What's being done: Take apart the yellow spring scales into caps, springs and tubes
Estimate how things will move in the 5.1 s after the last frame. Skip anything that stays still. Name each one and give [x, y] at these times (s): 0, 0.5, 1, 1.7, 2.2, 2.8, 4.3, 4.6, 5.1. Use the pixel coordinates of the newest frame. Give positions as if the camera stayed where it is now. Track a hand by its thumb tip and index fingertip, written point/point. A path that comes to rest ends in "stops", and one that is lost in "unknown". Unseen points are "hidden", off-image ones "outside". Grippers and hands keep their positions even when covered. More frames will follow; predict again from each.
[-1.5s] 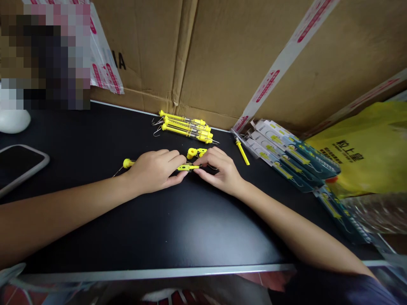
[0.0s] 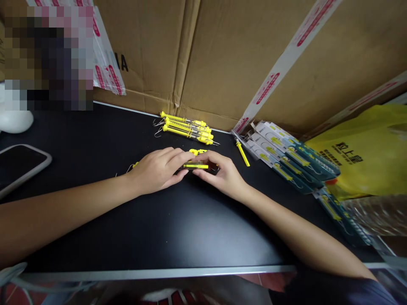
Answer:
yellow spring scale rod with spring: [165, 167] [176, 158] [174, 157] [171, 163] [171, 164] [173, 169] [174, 166] stops
clear plastic tube: hidden [199, 151] [203, 148] [240, 133] [241, 133] [231, 143] [241, 152] stops
flat yellow hanger tab: [196, 167] [208, 147] [205, 146] [203, 152] [192, 164] [196, 170] [202, 167] stops
metal hook: [129, 169] [128, 167] [127, 166] [134, 160] [136, 160] [139, 160] [138, 155] [135, 155] [134, 155]
left hand: [184, 169]/[192, 158] [181, 163]/[184, 155] [184, 159]/[189, 149] [184, 164]/[186, 158] [183, 165]/[186, 159] [186, 171]/[189, 165] [186, 169]/[190, 166] stops
right hand: [195, 172]/[194, 163] [218, 143]/[220, 145] [222, 139]/[224, 143] [271, 114]/[258, 121] [236, 141]/[239, 132] [231, 146]/[232, 144] [205, 171]/[204, 169] [202, 175]/[202, 172] [198, 171]/[196, 170]

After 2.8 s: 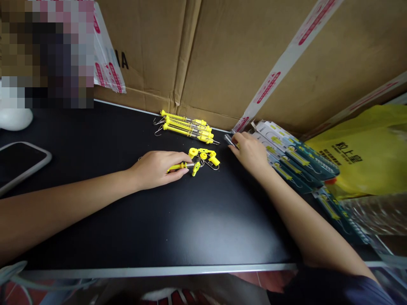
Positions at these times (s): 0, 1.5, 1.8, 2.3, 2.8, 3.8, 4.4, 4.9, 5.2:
clear plastic tube: [231, 142] [241, 151] stops
flat yellow hanger tab: [196, 169] [202, 166] [201, 168] [199, 166] [188, 171] [197, 168] [196, 171] [196, 171] [201, 170]
metal hook: [139, 158] [138, 154] [136, 154] [134, 154] [130, 166] stops
right hand: [231, 145]/[232, 143] [206, 169]/[204, 168] [202, 174]/[202, 171] [198, 170]/[197, 169] [191, 179]/[191, 168] [200, 172]/[198, 178] [197, 172]/[203, 186] [197, 172]/[206, 183] [202, 170]/[213, 182]

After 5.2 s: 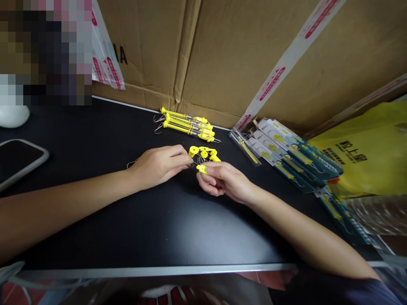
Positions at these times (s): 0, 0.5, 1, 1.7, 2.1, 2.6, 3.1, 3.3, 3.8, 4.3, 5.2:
yellow spring scale rod with spring: [173, 164] [172, 165] [177, 164] [187, 167] [199, 153] [181, 158] [183, 163] [181, 162] [183, 153] [185, 161] [183, 157]
flat yellow hanger tab: [202, 169] [215, 140] [206, 149] stops
yellow bottom cap: hidden hidden hidden hidden [183, 136] [187, 147] [190, 160] [190, 161] [180, 154] [182, 161] [178, 160]
metal hook: [130, 164] [127, 166] [133, 164] [159, 145] [175, 134] [185, 148] [196, 161] [200, 167] [196, 162] [195, 164] [192, 168]
left hand: [186, 166]/[192, 164] [188, 169]/[193, 164] [178, 166]/[188, 159] [187, 170]/[190, 162] [185, 164]/[197, 146] [184, 163]/[190, 161] [179, 166]/[183, 167] [180, 168]/[186, 163] [185, 162]/[188, 150] [186, 166]/[191, 161] [193, 178]/[189, 156]
right hand: [203, 169]/[214, 181] [218, 144]/[212, 141] [215, 146]/[209, 145] [194, 175]/[199, 171] [204, 165]/[213, 163] [199, 176]/[199, 169] [194, 176]/[194, 152] [193, 174]/[193, 158] [195, 172]/[197, 166] [198, 169]/[196, 159] [191, 179]/[185, 179]

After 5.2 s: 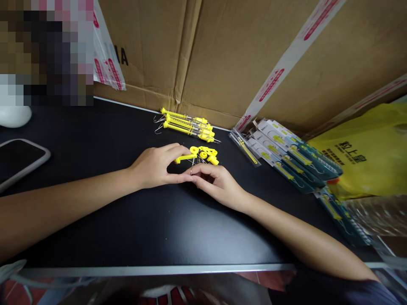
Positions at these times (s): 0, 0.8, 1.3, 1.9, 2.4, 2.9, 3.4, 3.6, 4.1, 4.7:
yellow spring scale rod with spring: [183, 158] [184, 168] [187, 176] [187, 180] [188, 181] [188, 180] [188, 181] [188, 181] [189, 184] [190, 180]
metal hook: [192, 168] [191, 175] [188, 185] [189, 191] [190, 192] [191, 190] [191, 191] [191, 192] [191, 195] [194, 189]
left hand: [193, 178]/[190, 156] [191, 183]/[178, 174] [186, 190]/[183, 181] [190, 200]/[181, 183] [191, 199]/[177, 184] [192, 197]/[180, 182] [191, 200]/[182, 181] [191, 201]/[182, 181] [192, 205]/[180, 187] [194, 196]/[186, 180]
right hand: [191, 179]/[185, 179] [203, 163]/[203, 173] [196, 171]/[200, 183] [193, 174]/[198, 187] [193, 175]/[200, 187] [192, 174]/[200, 183] [191, 175]/[200, 184] [191, 176]/[201, 185] [192, 180]/[200, 188] [192, 173]/[200, 185]

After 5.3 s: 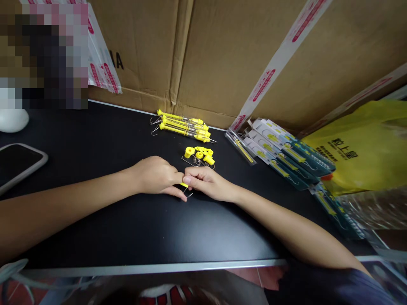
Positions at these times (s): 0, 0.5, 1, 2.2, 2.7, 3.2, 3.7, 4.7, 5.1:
yellow spring scale rod with spring: [182, 184] [187, 181] [189, 184] [191, 172] [187, 168] [190, 157] [196, 158] [185, 138] [186, 137]
yellow bottom cap: hidden hidden hidden hidden hidden [176, 156] [186, 157] [209, 149] [193, 161]
metal hook: [187, 192] [193, 188] [194, 193] [198, 156] hidden hidden hidden hidden hidden
left hand: [186, 200]/[173, 182] [192, 194]/[179, 178] [195, 200]/[178, 180] [184, 173]/[185, 177] [185, 172]/[190, 161] [176, 163]/[186, 141] [178, 159]/[182, 156] [163, 140]/[169, 140] [168, 144]/[172, 141]
right hand: [183, 181]/[194, 189] [186, 173]/[195, 185] [189, 174]/[199, 186] [201, 145]/[201, 149] [193, 168]/[195, 170] [201, 156]/[203, 165] [199, 159]/[198, 153] [207, 153]/[212, 148] [194, 165]/[191, 158]

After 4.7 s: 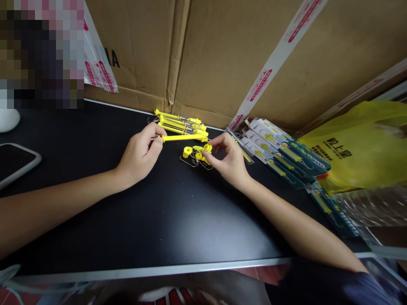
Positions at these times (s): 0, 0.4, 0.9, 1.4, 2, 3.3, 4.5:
yellow spring scale rod with spring: [183, 137] [184, 137] [193, 144] [206, 156] [228, 137] [232, 143] hidden
yellow bottom cap: [207, 148] [192, 161] stops
left hand: [161, 139]/[167, 140] [166, 144]/[170, 141] [175, 151]/[177, 149] [182, 164]/[187, 157] [178, 158]/[183, 138] [178, 162]/[186, 157] [180, 164]/[186, 159]
right hand: [205, 152]/[210, 148] [192, 165]/[189, 158] [200, 155]/[196, 150] [203, 155]/[207, 156] [232, 139]/[236, 143] [235, 152]/[243, 151] [212, 145]/[212, 142]

